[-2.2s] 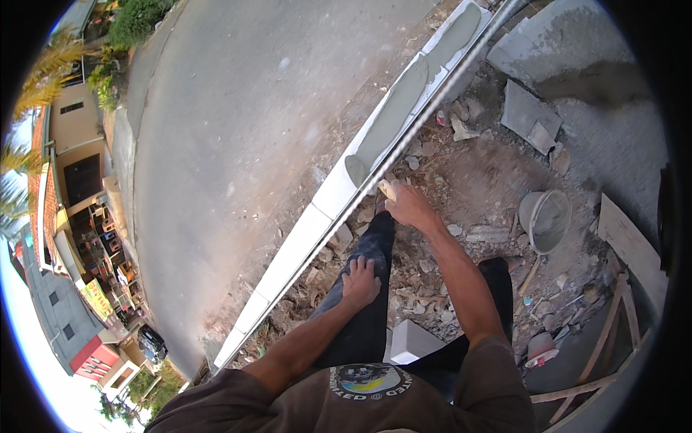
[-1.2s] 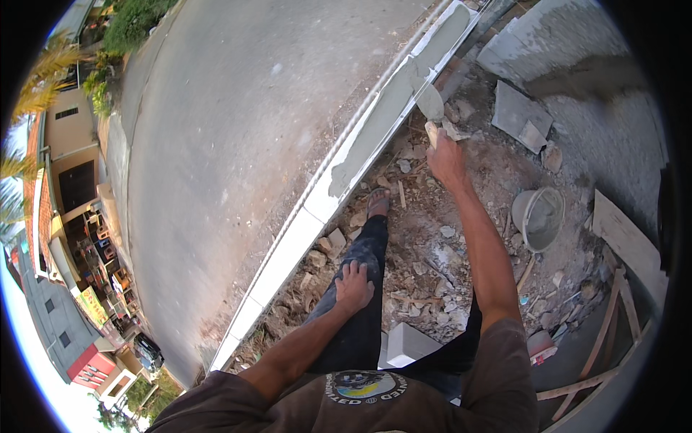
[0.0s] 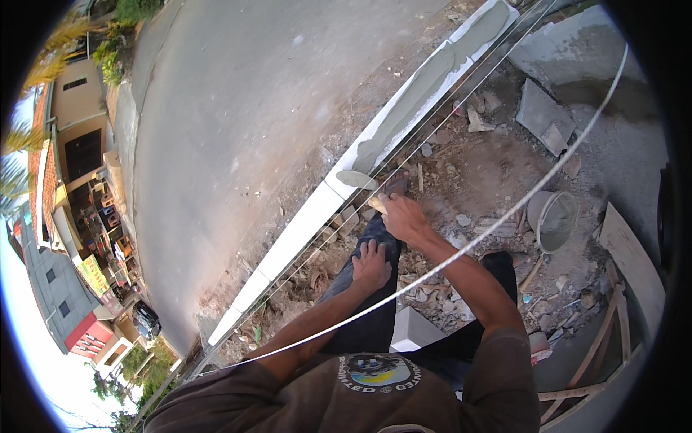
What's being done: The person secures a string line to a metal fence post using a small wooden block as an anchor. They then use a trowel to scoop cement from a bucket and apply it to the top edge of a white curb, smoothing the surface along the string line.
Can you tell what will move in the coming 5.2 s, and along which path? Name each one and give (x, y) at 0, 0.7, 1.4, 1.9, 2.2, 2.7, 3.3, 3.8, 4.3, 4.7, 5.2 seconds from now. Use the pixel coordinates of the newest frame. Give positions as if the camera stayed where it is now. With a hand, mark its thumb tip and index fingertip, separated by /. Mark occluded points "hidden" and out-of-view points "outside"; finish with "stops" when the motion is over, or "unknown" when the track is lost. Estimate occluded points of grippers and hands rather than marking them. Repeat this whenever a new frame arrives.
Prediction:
wooden-handled trowel: (362, 185) (556, 210) (538, 221) (556, 229) (528, 213) (331, 209) (361, 178) (361, 179) (361, 197) (317, 235) (303, 249)
left hand: (388, 266)/(381, 245) (393, 263)/(387, 241) (397, 297)/(389, 281) (378, 287)/(366, 269) (373, 289)/(361, 271) (375, 291)/(363, 276) (374, 292)/(362, 277) (372, 291)/(360, 276) (372, 292)/(360, 276) (371, 294)/(361, 277) (376, 291)/(365, 275)
right hand: (389, 212)/(387, 196) (556, 251)/(563, 239) (532, 242)/(536, 239) (544, 249)/(543, 249) (526, 250)/(528, 246) (366, 215)/(360, 202) (400, 184)/(383, 172) (396, 190)/(379, 176) (372, 221)/(377, 222) (329, 256)/(337, 254) (322, 266)/(326, 257)

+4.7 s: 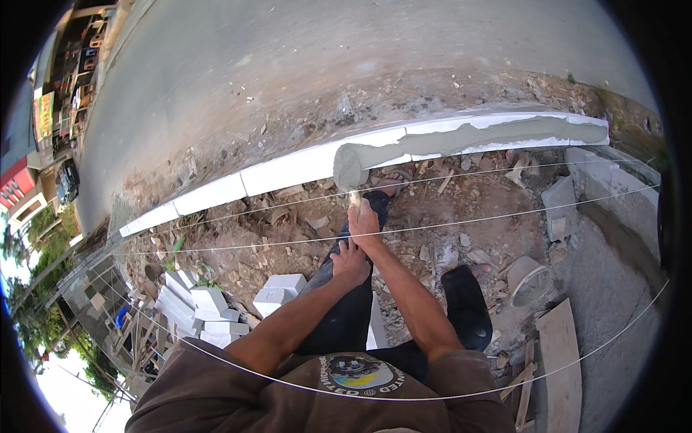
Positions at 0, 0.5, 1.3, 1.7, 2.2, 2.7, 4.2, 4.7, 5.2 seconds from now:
wooden-handled trowel: (349, 174) (315, 180) (371, 179) (405, 160) (492, 233) (527, 295) (508, 243) (333, 173) (292, 173)
right hand: (351, 205)/(357, 206) (328, 210)/(335, 203) (384, 214)/(391, 198) (412, 197)/(422, 182) (484, 266)/(491, 259) (520, 317)/(524, 313) (505, 281)/(509, 275) (376, 192)/(371, 174) (322, 188)/(312, 172)

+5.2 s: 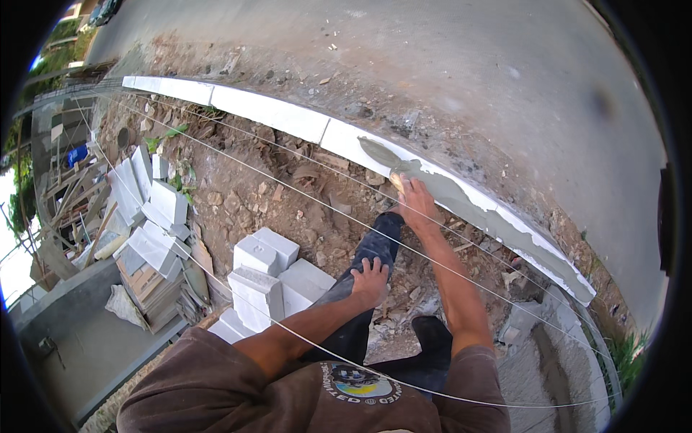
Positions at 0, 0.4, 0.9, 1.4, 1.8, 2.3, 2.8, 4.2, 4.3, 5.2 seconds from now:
wooden-handled trowel: (385, 161) (348, 150) (368, 148) (372, 174) (316, 145) (298, 148) (462, 275) (468, 359) (468, 361) (413, 218)
left hand: (386, 290)/(384, 266) (383, 290)/(382, 267) (382, 289)/(381, 266) (386, 290)/(382, 266) (386, 300)/(386, 276) (385, 297)/(386, 273) (378, 275)/(381, 252) (366, 286)/(371, 267) (364, 285)/(369, 265) (364, 292)/(360, 263)
right hand: (402, 195)/(404, 176) (367, 176)/(365, 159) (378, 190)/(385, 173) (363, 202)/(362, 206) (309, 174)/(313, 176) (302, 178)/(311, 166) (450, 302)/(456, 300) (457, 359)/(455, 357) (457, 361)/(456, 359) (428, 253)/(432, 237)

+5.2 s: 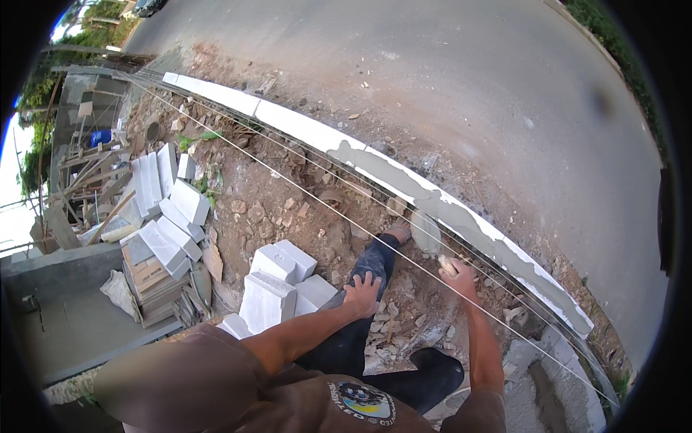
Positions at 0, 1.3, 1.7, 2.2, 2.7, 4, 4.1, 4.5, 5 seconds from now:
wooden-handled trowel: (430, 240) (352, 158) (380, 182) (474, 377) (459, 403) stops
left hand: (377, 306)/(377, 279) (377, 298)/(375, 270) (370, 288)/(371, 260) (369, 264)/(373, 246) (411, 299)/(415, 276) (502, 382)/(502, 377) (472, 402)/(473, 397) (303, 401)/(314, 394) (306, 390)/(314, 382)
right hand: (441, 273)/(445, 259) (378, 192)/(370, 174) (379, 219)/(385, 206) (445, 377)/(453, 378) (449, 401)/(449, 400) (373, 299)/(372, 292) (361, 302)/(361, 295) (299, 378)/(306, 362) (296, 383)/(305, 365)

